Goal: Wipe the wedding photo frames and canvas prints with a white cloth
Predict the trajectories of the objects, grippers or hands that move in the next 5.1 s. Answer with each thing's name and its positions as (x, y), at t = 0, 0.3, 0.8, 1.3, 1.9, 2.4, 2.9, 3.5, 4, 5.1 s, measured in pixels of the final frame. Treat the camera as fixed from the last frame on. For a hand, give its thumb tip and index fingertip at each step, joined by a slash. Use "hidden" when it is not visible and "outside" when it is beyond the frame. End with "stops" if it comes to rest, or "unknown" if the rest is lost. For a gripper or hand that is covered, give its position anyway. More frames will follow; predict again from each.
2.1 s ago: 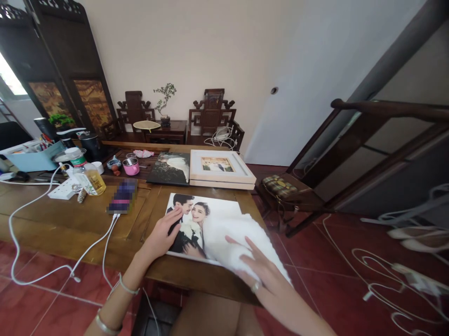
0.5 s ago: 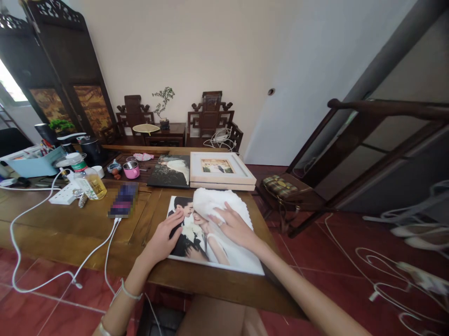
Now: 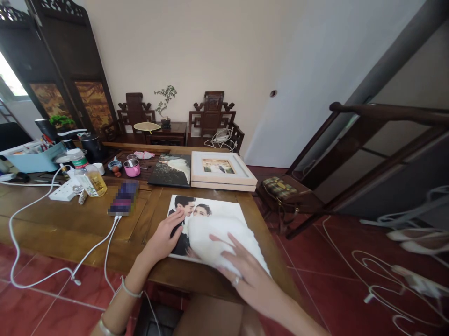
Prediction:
white cloth: (223, 243) (217, 201) (225, 259) (216, 202) (227, 239) (190, 199) (238, 205) (237, 228) (234, 216) (236, 254)
right hand: (220, 268)/(211, 266) (206, 208)/(201, 205) (221, 293)/(211, 285) (202, 205)/(196, 207) (230, 261)/(224, 251) (180, 200)/(176, 201) (231, 203)/(226, 200) (233, 240)/(226, 231) (227, 227)/(223, 222) (232, 284)/(224, 280)

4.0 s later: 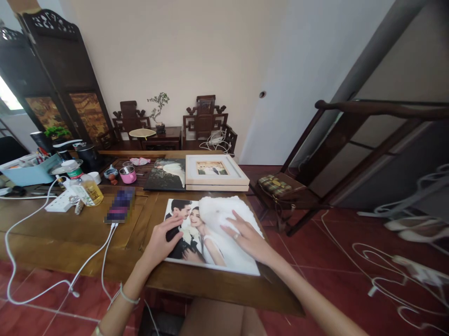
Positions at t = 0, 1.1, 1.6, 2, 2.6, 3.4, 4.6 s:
white cloth: (228, 217) (230, 255) (224, 206) (221, 261) (217, 230) (215, 225) (206, 229)
left hand: (182, 232)/(187, 221) (180, 229)/(184, 215) (179, 229)/(184, 216) (179, 228)/(184, 217) (179, 228)/(184, 215) (178, 227)/(184, 216) (175, 226)/(182, 212)
right hand: (221, 229)/(218, 224) (227, 285)/(220, 282) (215, 211)/(210, 212) (222, 294)/(211, 289) (209, 248)/(201, 243) (208, 242)/(199, 239) (200, 249)/(193, 247)

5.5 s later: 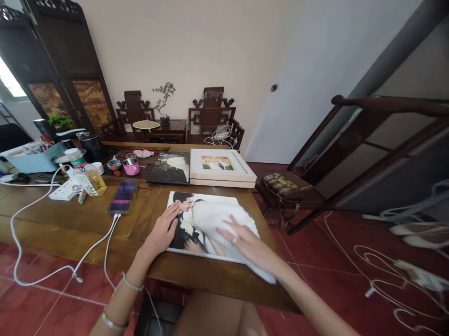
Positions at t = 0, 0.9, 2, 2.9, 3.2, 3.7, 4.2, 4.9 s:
white cloth: (226, 226) (227, 220) (245, 244) (241, 245) (236, 227) (239, 222) (232, 206) (236, 239)
right hand: (218, 230)/(213, 223) (220, 224)/(215, 219) (241, 268)/(233, 260) (235, 270)/(226, 259) (229, 241)/(223, 235) (228, 234)/(223, 226) (224, 210)/(219, 207) (234, 262)/(227, 253)

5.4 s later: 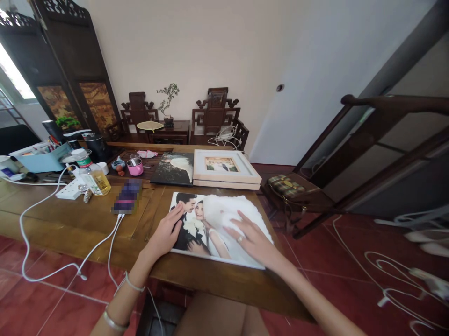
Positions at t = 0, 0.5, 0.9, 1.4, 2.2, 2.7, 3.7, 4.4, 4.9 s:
white cloth: (234, 217) (227, 221) (226, 212) (222, 229) (222, 234) (217, 225) (228, 259) (212, 219) (228, 212)
right hand: (226, 230)/(222, 225) (221, 233)/(216, 228) (217, 221)/(214, 216) (214, 238)/(209, 232) (214, 251)/(208, 242) (218, 259)/(199, 247) (225, 297)/(207, 294) (209, 242)/(200, 240) (219, 226)/(210, 224)

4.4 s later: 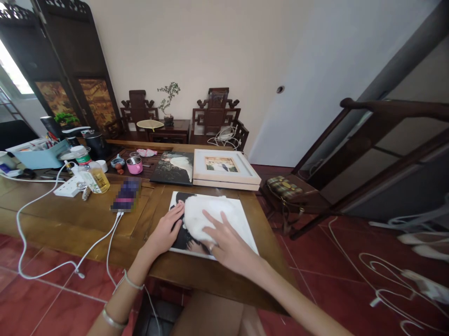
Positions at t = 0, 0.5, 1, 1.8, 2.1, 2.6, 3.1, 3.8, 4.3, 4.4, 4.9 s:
white cloth: (212, 218) (227, 211) (213, 252) (219, 199) (241, 221) (232, 214) (241, 234) (225, 202) (221, 229) (219, 211) (219, 237)
right hand: (209, 241)/(199, 239) (218, 226)/(209, 223) (220, 285)/(203, 284) (210, 202)/(205, 202) (234, 238)/(230, 238) (228, 225)/(223, 218) (235, 256)/(230, 253) (214, 211)/(206, 209) (216, 250)/(211, 249) (210, 223)/(203, 222) (214, 265)/(202, 266)

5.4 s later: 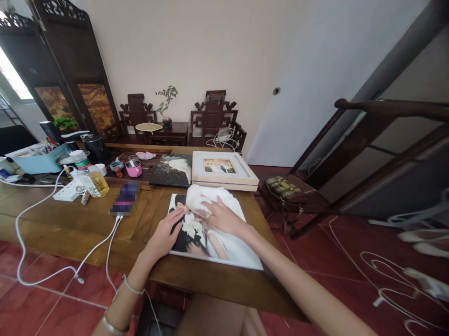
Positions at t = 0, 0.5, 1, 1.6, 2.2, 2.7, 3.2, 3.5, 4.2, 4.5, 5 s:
white cloth: (213, 203) (225, 257) (212, 215) (231, 220) (209, 202) (242, 233) (230, 213) (232, 212) (212, 203) (218, 253) (205, 200)
left hand: (182, 223)/(190, 211) (183, 223)/(189, 211) (179, 217)/(185, 205) (184, 225)/(190, 213) (183, 226)/(190, 213) (184, 224)/(190, 212) (183, 226)/(190, 213) (184, 225)/(191, 213) (182, 222)/(189, 212) (177, 219)/(184, 207) (170, 213)/(173, 200)
right hand: (204, 213)/(194, 213) (219, 290)/(204, 289) (203, 232)/(196, 231) (224, 236)/(215, 234) (196, 201)/(191, 203) (235, 257)/(232, 258) (224, 217)/(219, 212) (221, 223)/(215, 219) (201, 215)/(194, 214) (215, 280)/(206, 282) (193, 215)/(187, 212)

